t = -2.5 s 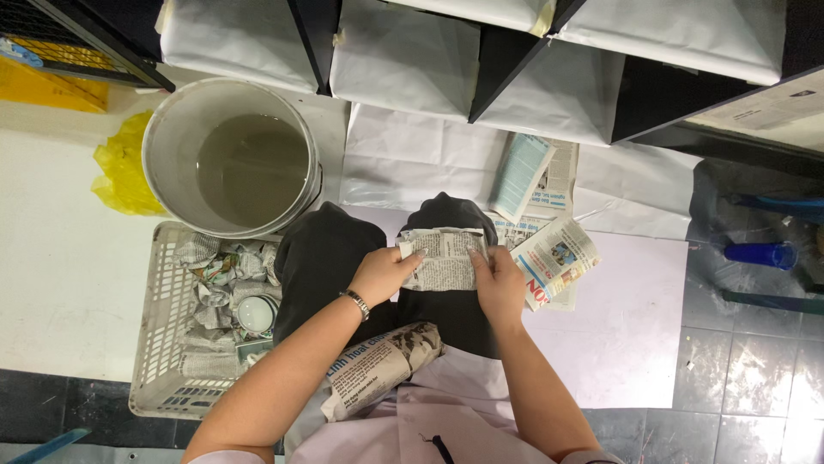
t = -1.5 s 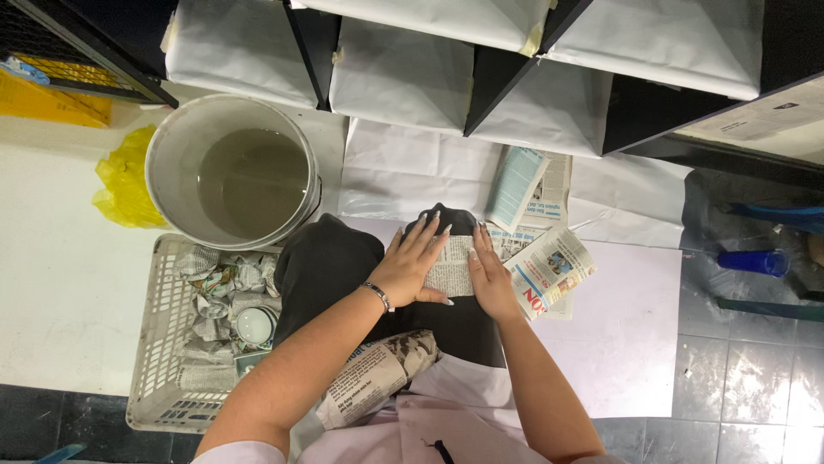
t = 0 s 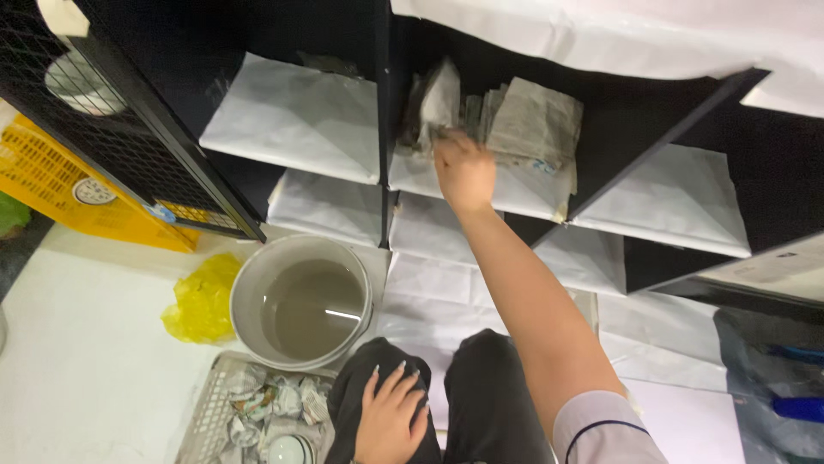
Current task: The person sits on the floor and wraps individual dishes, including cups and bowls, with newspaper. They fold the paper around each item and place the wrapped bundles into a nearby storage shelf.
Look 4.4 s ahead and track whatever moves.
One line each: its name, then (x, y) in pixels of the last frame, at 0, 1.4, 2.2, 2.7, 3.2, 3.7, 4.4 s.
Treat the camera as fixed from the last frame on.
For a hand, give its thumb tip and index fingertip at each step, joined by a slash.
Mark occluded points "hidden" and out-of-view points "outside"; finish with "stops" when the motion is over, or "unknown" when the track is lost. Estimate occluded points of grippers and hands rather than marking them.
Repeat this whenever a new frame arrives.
small folded newspaper sheet: (440, 101) (429, 103) (424, 111) stops
newspaper sheet with blue headline: outside outside outside outside (443, 422) (435, 422) (430, 442)
left hand: (422, 411)/(418, 396) (414, 387)/(410, 392) (375, 403)/(382, 389) outside (452, 444)/(422, 383) (418, 428)/(419, 383) (382, 440)/(428, 388)
right hand: (436, 147)/(435, 147) (405, 118)/(413, 90) (440, 442)/(412, 383) outside/(416, 427) (449, 436)/(452, 398) (466, 416)/(464, 421) (469, 434)/(467, 423)

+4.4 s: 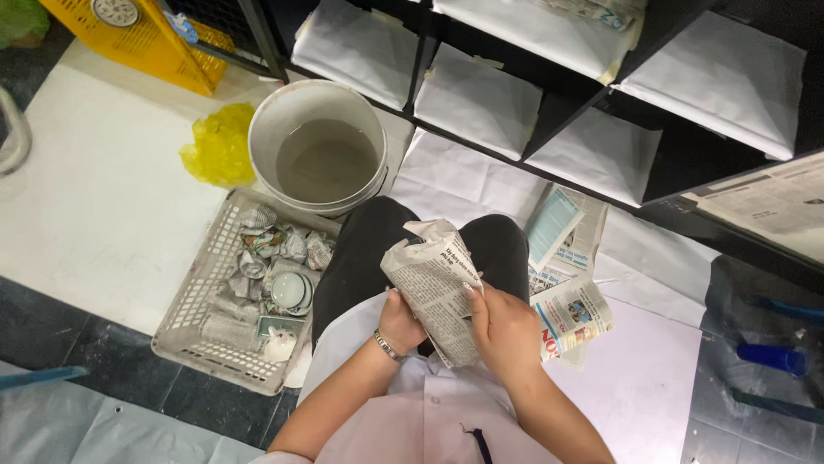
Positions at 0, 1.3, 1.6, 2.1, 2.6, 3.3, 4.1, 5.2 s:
newspaper sheet with blue headline: (436, 289) (512, 240) (511, 243) (501, 268) (440, 266) (412, 261) (470, 230) (471, 292)
tall clear drinking glass: hidden (224, 347) (235, 317) (236, 298) (241, 309) (250, 306) (267, 300) (267, 300)
left hand: (387, 293)/(437, 265) (256, 336)/(209, 351) (258, 330)/(213, 312) (255, 309)/(216, 296) (265, 309)/(223, 308) (268, 252)/(258, 237) (444, 258)/(452, 229) (413, 337)/(421, 309)
right hand: (474, 292)/(473, 287) (557, 250)/(556, 256) (551, 248)/(552, 254) (558, 257)/(549, 259) (494, 261)/(487, 260) (476, 251)/(459, 252) (501, 306)/(512, 262) (517, 252)/(519, 244)

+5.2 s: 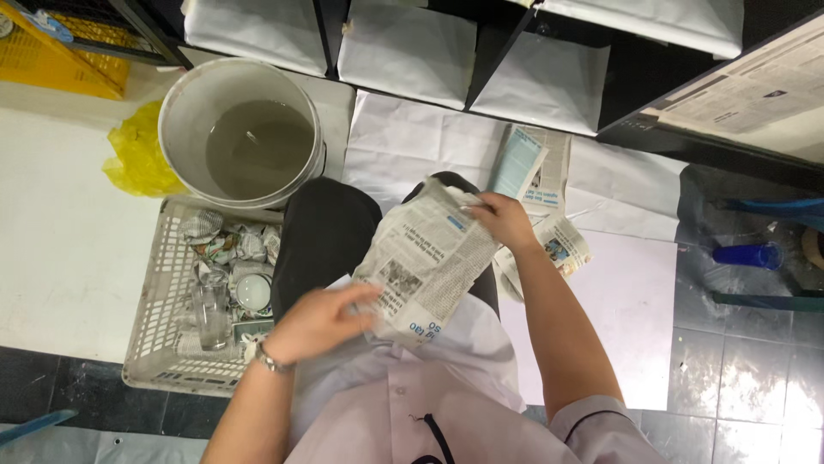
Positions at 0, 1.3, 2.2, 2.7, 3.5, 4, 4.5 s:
left hand: (368, 324)/(374, 292) (376, 205)/(372, 192) (391, 300)/(385, 291) (381, 284)/(363, 294) (428, 295)/(407, 253) (389, 300)/(372, 261) (383, 288)/(366, 258)
right hand: (472, 211)/(474, 201) (465, 203)/(470, 177) (480, 308)/(468, 284) (466, 269)/(472, 273) (443, 274)/(461, 246) (436, 273)/(444, 240) (411, 317)/(405, 282)

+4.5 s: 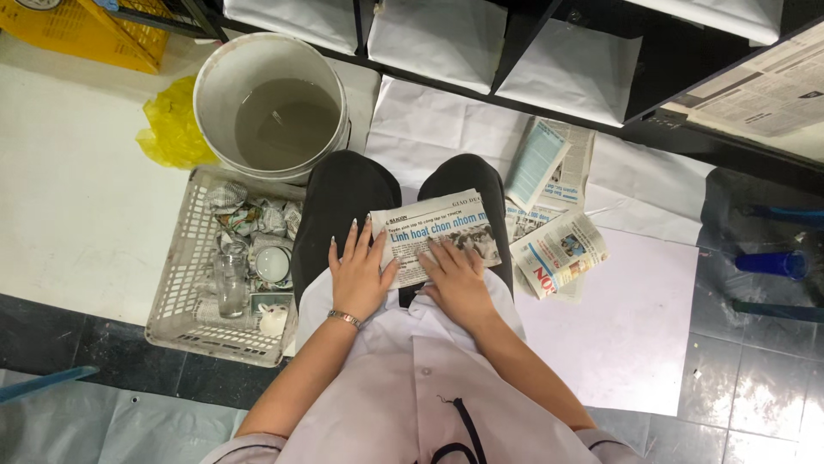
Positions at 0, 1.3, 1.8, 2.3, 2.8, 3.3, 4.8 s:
newspaper sheet with blue headline: (434, 238) (460, 249) (460, 251) (456, 254) (464, 249) outside outside
left hand: (397, 263)/(382, 233) (429, 259)/(421, 270) (429, 250)/(415, 219) (477, 272)/(473, 228) (456, 253)/(432, 203) (406, 266)/(396, 236) (417, 203)/(429, 189)
right hand: (424, 293)/(420, 258) (487, 263)/(493, 266) (487, 267)/(504, 234) (484, 273)/(489, 243) (483, 261)/(496, 237) outside outside

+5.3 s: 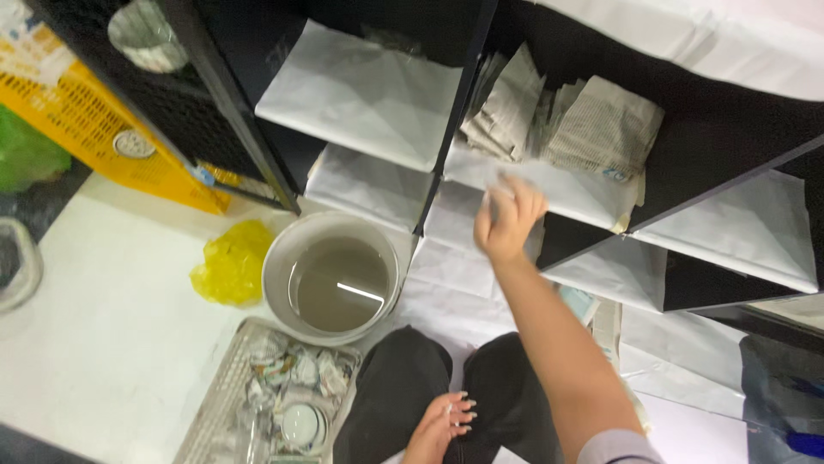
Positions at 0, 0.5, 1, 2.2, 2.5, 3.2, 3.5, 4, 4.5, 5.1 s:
crumpled newspaper with green and red print: (268, 348) (268, 348) (268, 348) (245, 378) (289, 409) (496, 435) (513, 460) outside outside outside
left hand: (449, 405)/(463, 394) (381, 435)/(392, 422) (279, 434)/(291, 427) (267, 381)/(259, 387) (295, 429)/(295, 421) outside/(468, 457) outside/(499, 445) outside outside outside
right hand: (486, 200)/(492, 186) (411, 385)/(405, 379) (327, 438)/(316, 426) (345, 421)/(337, 412) (348, 388)/(341, 371) (523, 428)/(513, 399) (532, 441)/(519, 411) outside/(517, 430) (527, 451)/(502, 426) (553, 455)/(538, 415)

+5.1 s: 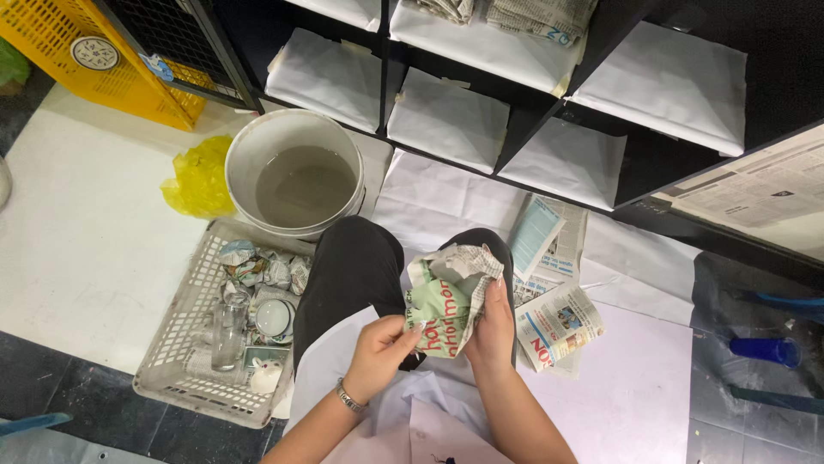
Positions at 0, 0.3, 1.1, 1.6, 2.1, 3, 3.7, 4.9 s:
crumpled newspaper with green and red print: (449, 296) (445, 303) (463, 286) (470, 291) (442, 298) (417, 328) (401, 290) (403, 290)
small white dish: hidden hidden hidden hidden hidden (405, 299) (265, 317) hidden
left hand: (418, 330)/(412, 345) (414, 343)/(412, 346) (425, 319)/(422, 340) (440, 351)/(427, 372) (431, 315)/(426, 309) (389, 299)/(376, 321) (262, 331)/(279, 341) (263, 389)/(271, 395)
right hand: (493, 282)/(483, 255) (492, 287)/(482, 261) (504, 287)/(508, 260) (507, 283)/(508, 261) (488, 288)/(475, 261) (447, 288)/(422, 277) (421, 263)/(402, 266) (415, 255)/(402, 263)

